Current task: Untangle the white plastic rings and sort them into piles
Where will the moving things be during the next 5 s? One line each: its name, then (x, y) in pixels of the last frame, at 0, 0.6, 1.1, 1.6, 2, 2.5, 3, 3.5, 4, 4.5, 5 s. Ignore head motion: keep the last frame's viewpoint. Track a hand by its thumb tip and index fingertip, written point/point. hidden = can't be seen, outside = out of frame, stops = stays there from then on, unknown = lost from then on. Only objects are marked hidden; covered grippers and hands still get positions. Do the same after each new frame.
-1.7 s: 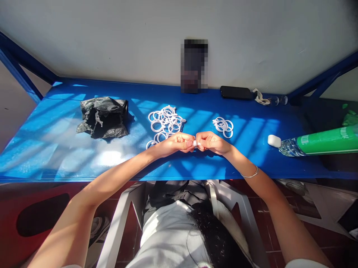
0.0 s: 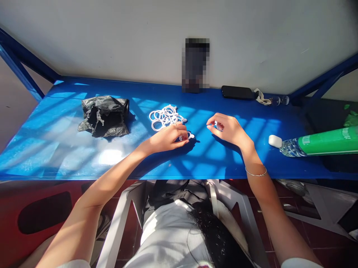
white plastic ring with eyelet: (186, 137) (195, 140) (202, 139) (212, 121) (221, 123) (211, 131) stops
white plastic ring with eyelet: hidden hidden hidden hidden hidden hidden (196, 139) (198, 139) (201, 147) (217, 118) (211, 130)
left hand: (190, 141)/(185, 144) (197, 138)/(188, 146) (196, 136)/(176, 142) (188, 139)/(181, 138) (181, 143)/(178, 143) (181, 144)/(180, 145) (193, 143)/(193, 145) (198, 139)/(191, 153) (200, 145)/(184, 161) (184, 121)/(184, 122) (178, 121)/(176, 123)
right hand: (208, 127)/(208, 128) (193, 145)/(196, 145) (198, 146)/(205, 148) (208, 122)/(208, 128) (218, 120)/(225, 129) (211, 124)/(214, 130) (197, 137)/(195, 138) (193, 144)/(196, 147) (203, 152)/(211, 152) (217, 113)/(220, 126) (208, 129)/(211, 133)

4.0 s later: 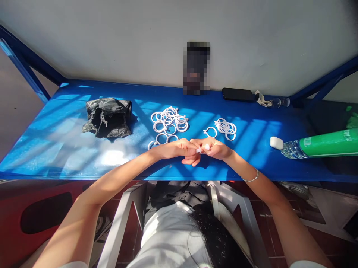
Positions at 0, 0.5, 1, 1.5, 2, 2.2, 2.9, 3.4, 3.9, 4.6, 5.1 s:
white plastic ring with eyelet: (202, 148) (217, 119) (212, 132) (212, 131) (211, 131) (211, 131) hidden hidden hidden hidden hidden
white plastic ring with eyelet: hidden hidden hidden (193, 138) (192, 143) (195, 145) (209, 128) (209, 131) (210, 132) (211, 129) (211, 129)
white plastic ring with eyelet: hidden hidden hidden hidden hidden hidden hidden hidden (177, 127) (190, 137) (197, 145)
left hand: (201, 146)/(185, 161) (185, 122)/(185, 123) (179, 123)/(177, 125) (195, 133)/(190, 135) (201, 148)/(184, 148) (201, 149)/(180, 150) (184, 122)/(184, 109) (183, 126)/(183, 122) (184, 125)/(182, 129) (197, 137)/(191, 142) (197, 139)/(183, 143)
right hand: (204, 152)/(212, 153) (218, 115)/(220, 127) (209, 131)/(212, 135) (197, 136)/(198, 136) (196, 144)/(201, 153) (197, 146)/(203, 154) (206, 130)/(210, 136) (208, 132)/(213, 137) (205, 129)/(206, 131) (194, 141)/(194, 143) (199, 145)/(201, 147)

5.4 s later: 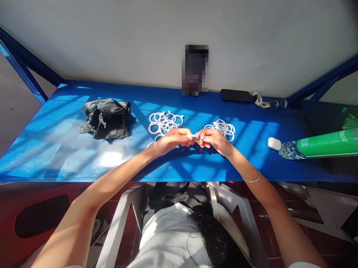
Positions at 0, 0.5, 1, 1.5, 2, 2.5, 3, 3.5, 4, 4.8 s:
white plastic ring with eyelet: (199, 136) (211, 132) (210, 134) (210, 133) hidden hidden hidden hidden hidden hidden
white plastic ring with eyelet: hidden hidden hidden hidden (189, 136) (188, 138) (192, 133) (194, 140) (196, 139) (211, 133)
white plastic ring with eyelet: (153, 149) (153, 149) (153, 149) (159, 151) (182, 144) (183, 141) (182, 143) (177, 147) (169, 144) (181, 136)
left hand: (193, 138)/(187, 143) (170, 140)/(162, 139) unknown
right hand: (198, 137)/(201, 143) (210, 130)/(214, 134) (208, 128)/(214, 134) (208, 126)/(210, 133) (192, 140)/(188, 137) (195, 134)/(194, 139) (193, 135)/(195, 140) (193, 140)/(198, 148) (198, 140)/(206, 148) (207, 130)/(209, 133)

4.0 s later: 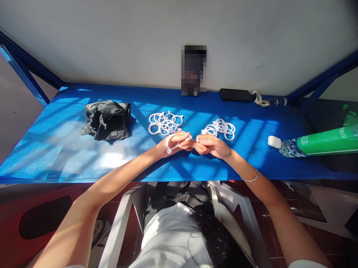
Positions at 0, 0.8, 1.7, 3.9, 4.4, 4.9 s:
white plastic ring with eyelet: (196, 139) (211, 133) hidden hidden hidden hidden
white plastic ring with eyelet: (169, 144) (181, 136) (192, 139) hidden hidden hidden
white plastic ring with eyelet: hidden hidden hidden (188, 144) (191, 139) (197, 134)
left hand: (193, 128)/(182, 144) (184, 130)/(187, 125) (197, 138)/(193, 142) unknown
right hand: (198, 140)/(206, 148) (207, 129)/(209, 132) (194, 138)/(198, 147) (187, 147)/(186, 150) (189, 142)/(186, 141) (193, 135)/(193, 137)

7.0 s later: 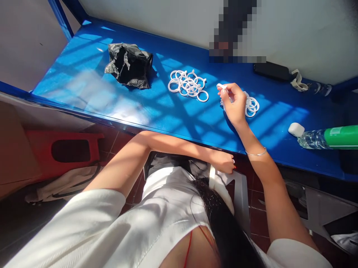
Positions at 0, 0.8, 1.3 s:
white plastic ring with eyelet: (223, 89) (224, 97) (217, 107)
left hand: (230, 165)/(228, 168) (224, 100)/(228, 93) (225, 99)/(214, 105)
right hand: (220, 89)/(216, 89) (222, 94)/(220, 102) (220, 101)/(220, 117)

